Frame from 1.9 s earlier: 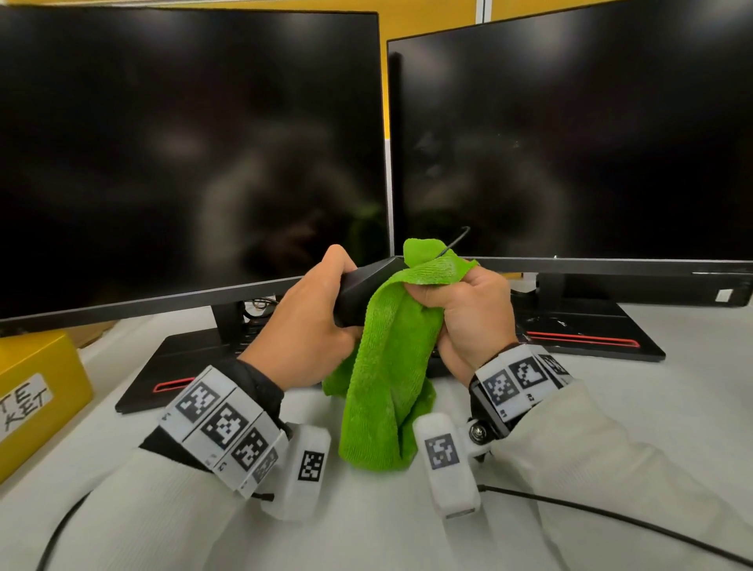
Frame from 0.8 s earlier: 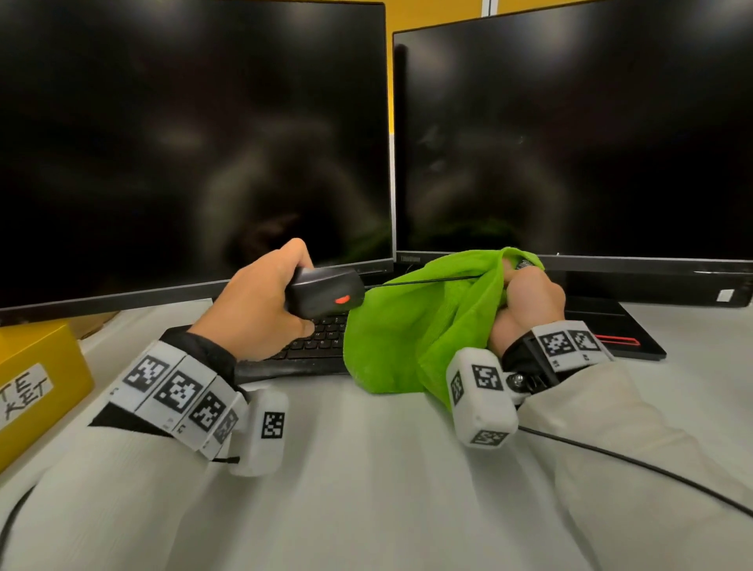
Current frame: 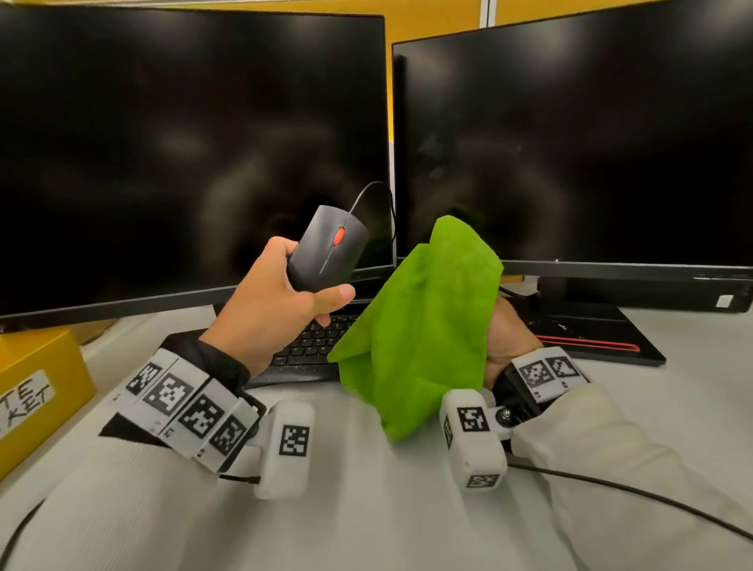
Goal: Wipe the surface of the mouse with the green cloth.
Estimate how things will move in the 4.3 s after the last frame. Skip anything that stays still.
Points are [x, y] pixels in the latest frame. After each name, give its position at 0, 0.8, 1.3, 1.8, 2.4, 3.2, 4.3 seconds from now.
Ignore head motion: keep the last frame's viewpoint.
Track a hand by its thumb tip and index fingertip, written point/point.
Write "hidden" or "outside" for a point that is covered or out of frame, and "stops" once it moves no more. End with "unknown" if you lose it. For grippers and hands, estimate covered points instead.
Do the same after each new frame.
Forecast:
black wired mouse with red wheel: [327, 250] [394, 278] [415, 279] [438, 281] hidden hidden hidden
green microfiber cloth: [426, 324] [404, 348] [410, 330] [414, 318] [410, 322] [402, 310] [419, 308]
left hand: [350, 289]/[320, 263] [414, 373]/[387, 278] [367, 327]/[341, 331] [361, 307]/[309, 349] [374, 295]/[389, 293] [383, 252]/[385, 304] [388, 252]/[382, 275]
right hand: [437, 280]/[432, 290] [423, 285]/[406, 285] unknown

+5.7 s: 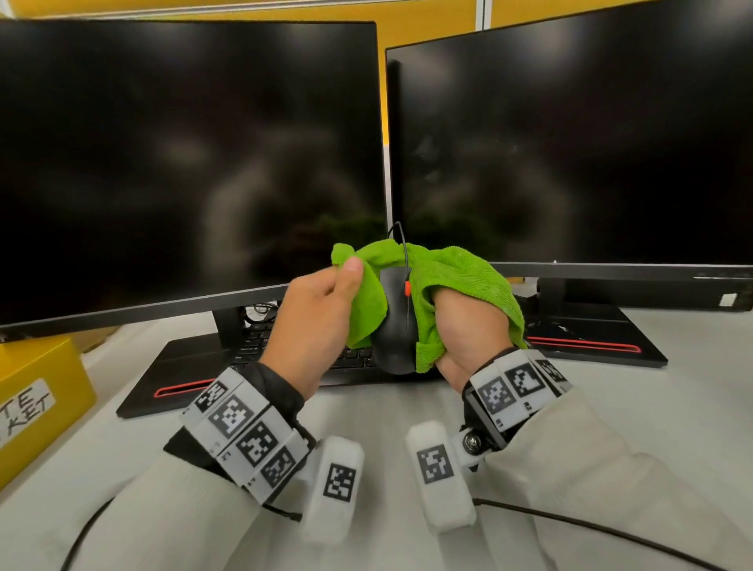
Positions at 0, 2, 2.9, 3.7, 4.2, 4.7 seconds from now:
black wired mouse with red wheel: [397, 318] hidden [387, 296] [386, 273] [385, 252] [374, 242]
green microfiber cloth: [429, 288] [399, 300] [404, 296] [407, 297] [409, 299] [403, 301]
left hand: [360, 254]/[366, 303] [358, 282]/[370, 272] [378, 305]/[375, 285] [374, 306]/[384, 287] [374, 304]/[383, 290] [372, 306]/[372, 295]
right hand: [413, 282]/[413, 280] [386, 312]/[383, 301] [410, 326]/[411, 305] [396, 307]/[399, 291] unknown

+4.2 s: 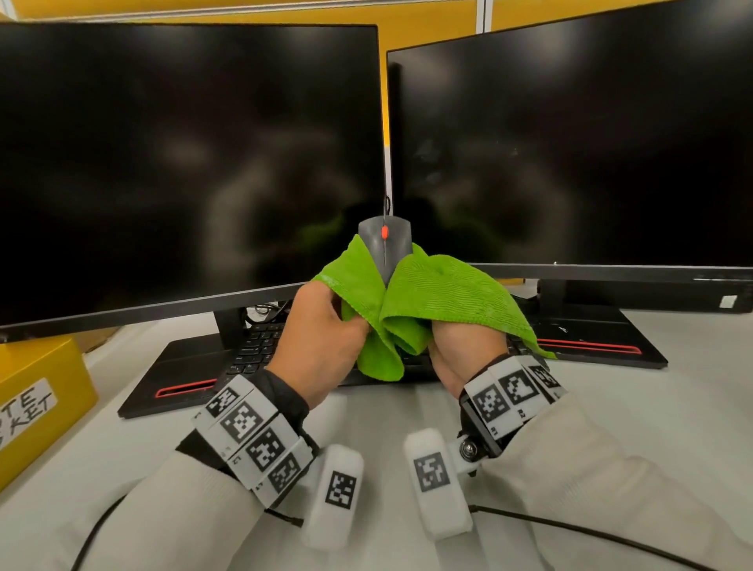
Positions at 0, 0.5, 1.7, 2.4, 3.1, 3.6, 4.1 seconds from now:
black wired mouse with red wheel: [386, 253] [374, 243] [400, 261] [386, 257] [393, 271] [351, 287] [352, 283]
green microfiber cloth: [409, 300] [403, 302] [398, 318] [405, 308] [412, 315] [401, 330] [430, 306]
left hand: [374, 305]/[383, 291] [373, 307]/[372, 296] [347, 248]/[334, 279] [413, 305]/[364, 281] [354, 242]/[339, 246] [385, 257]/[361, 312] [345, 255]/[353, 276]

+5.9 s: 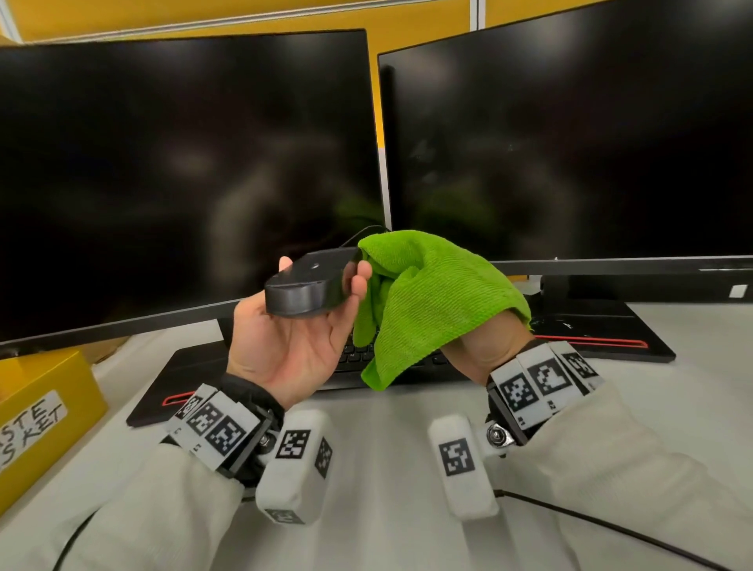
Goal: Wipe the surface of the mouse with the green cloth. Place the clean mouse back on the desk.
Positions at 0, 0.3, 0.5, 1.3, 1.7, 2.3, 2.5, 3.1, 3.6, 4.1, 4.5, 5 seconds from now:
black wired mouse with red wheel: [313, 283] [345, 287] [345, 285] [355, 302] [354, 304] [333, 297] [335, 296] [346, 300] [351, 305] [379, 337] [387, 341] [394, 343]
green microfiber cloth: hidden [404, 310] [405, 314] [411, 320] [413, 322] [419, 325] [429, 325] [454, 360] [455, 367] [455, 375] [545, 293] [546, 313]
left hand: [308, 264]/[365, 276] [309, 265]/[365, 263] [319, 267]/[348, 262] [348, 283]/[372, 274] [348, 283]/[372, 277] [317, 271]/[347, 275] [312, 267]/[342, 274] [308, 264]/[362, 264] [324, 273]/[366, 269] [379, 301]/[396, 294] [402, 319]/[386, 291] [411, 329]/[399, 298]

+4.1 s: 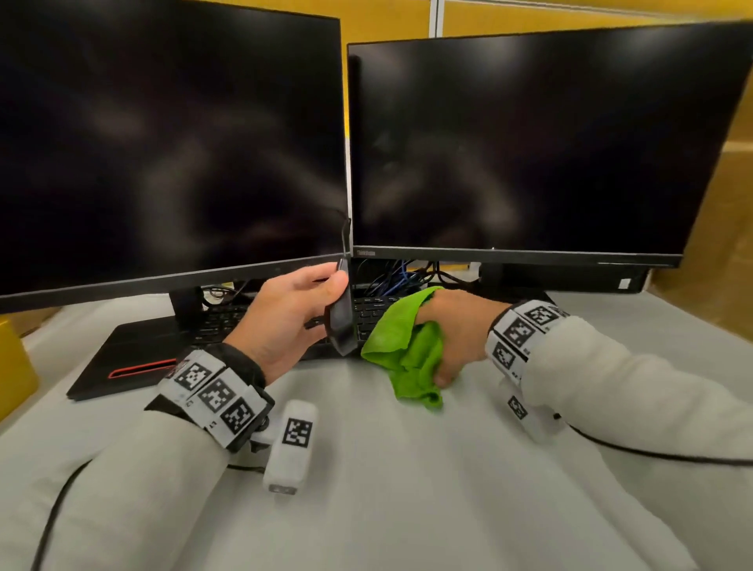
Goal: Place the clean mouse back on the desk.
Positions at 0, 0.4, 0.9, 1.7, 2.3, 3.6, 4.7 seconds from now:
black wired mouse with red wheel: [341, 308] [348, 314] [362, 308] [362, 309] [363, 311] [347, 300] [458, 289]
green microfiber cloth: [406, 345] [483, 275] [483, 294] [508, 307] [525, 312] [336, 284] [347, 293]
left hand: [343, 276]/[357, 270] [364, 293]/[349, 267] [373, 301]/[361, 274] [370, 303]/[361, 275] [381, 303]/[362, 276] [372, 284]/[367, 274] [345, 281]/[347, 273]
right hand: [430, 389]/[409, 340] [519, 263]/[491, 251] [484, 296]/[485, 302] [491, 315]/[505, 314] [513, 309]/[530, 297] [381, 281]/[392, 256] [438, 316]/[460, 264]

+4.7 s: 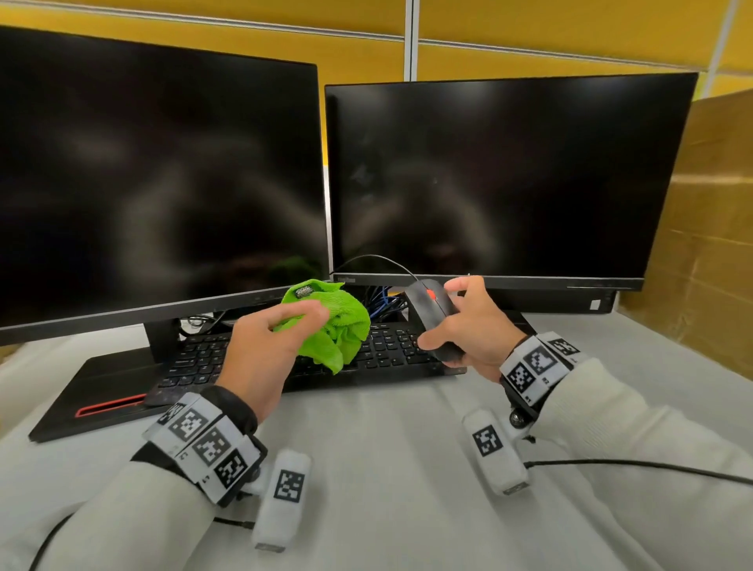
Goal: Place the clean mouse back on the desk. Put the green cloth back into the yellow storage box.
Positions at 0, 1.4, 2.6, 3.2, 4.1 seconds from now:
black wired mouse with red wheel: [434, 318] [485, 341] hidden [469, 353] hidden
green microfiber cloth: [327, 323] [323, 322] [335, 329] [131, 290] hidden
left hand: [325, 311]/[326, 303] [319, 319]/[318, 300] [327, 322]/[331, 296] [154, 296]/[146, 254] outside
right hand: [417, 344]/[437, 291] [454, 330]/[500, 310] [344, 345]/[331, 295] [168, 332]/[132, 267] [33, 371]/[19, 360]

